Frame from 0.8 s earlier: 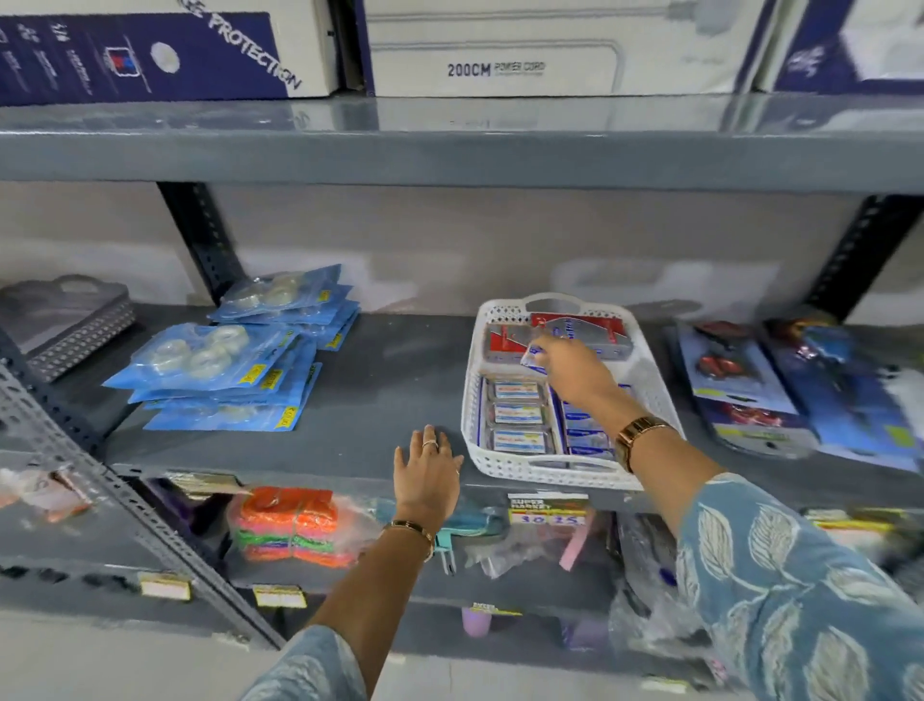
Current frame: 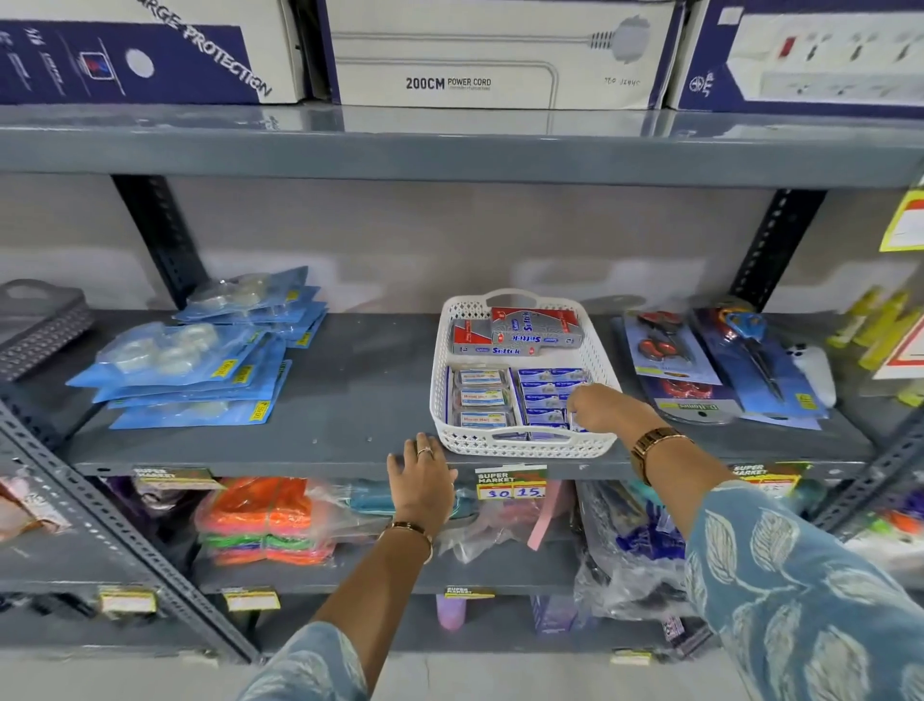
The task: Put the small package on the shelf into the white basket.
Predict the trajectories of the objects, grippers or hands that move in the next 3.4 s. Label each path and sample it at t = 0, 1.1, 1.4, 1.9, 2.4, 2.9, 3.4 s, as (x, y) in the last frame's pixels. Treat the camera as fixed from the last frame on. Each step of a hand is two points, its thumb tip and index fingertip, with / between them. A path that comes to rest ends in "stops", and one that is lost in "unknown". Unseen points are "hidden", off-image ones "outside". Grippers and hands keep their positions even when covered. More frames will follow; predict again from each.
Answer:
small blue and white package: (576, 419) (575, 414) (580, 399) (586, 417) hidden hidden hidden
right hand: (583, 414)/(579, 420) (578, 425)/(567, 413) (579, 392)/(571, 374) (586, 402)/(595, 406) (589, 411)/(593, 392) (587, 405)/(589, 393) (580, 396)/(579, 387)

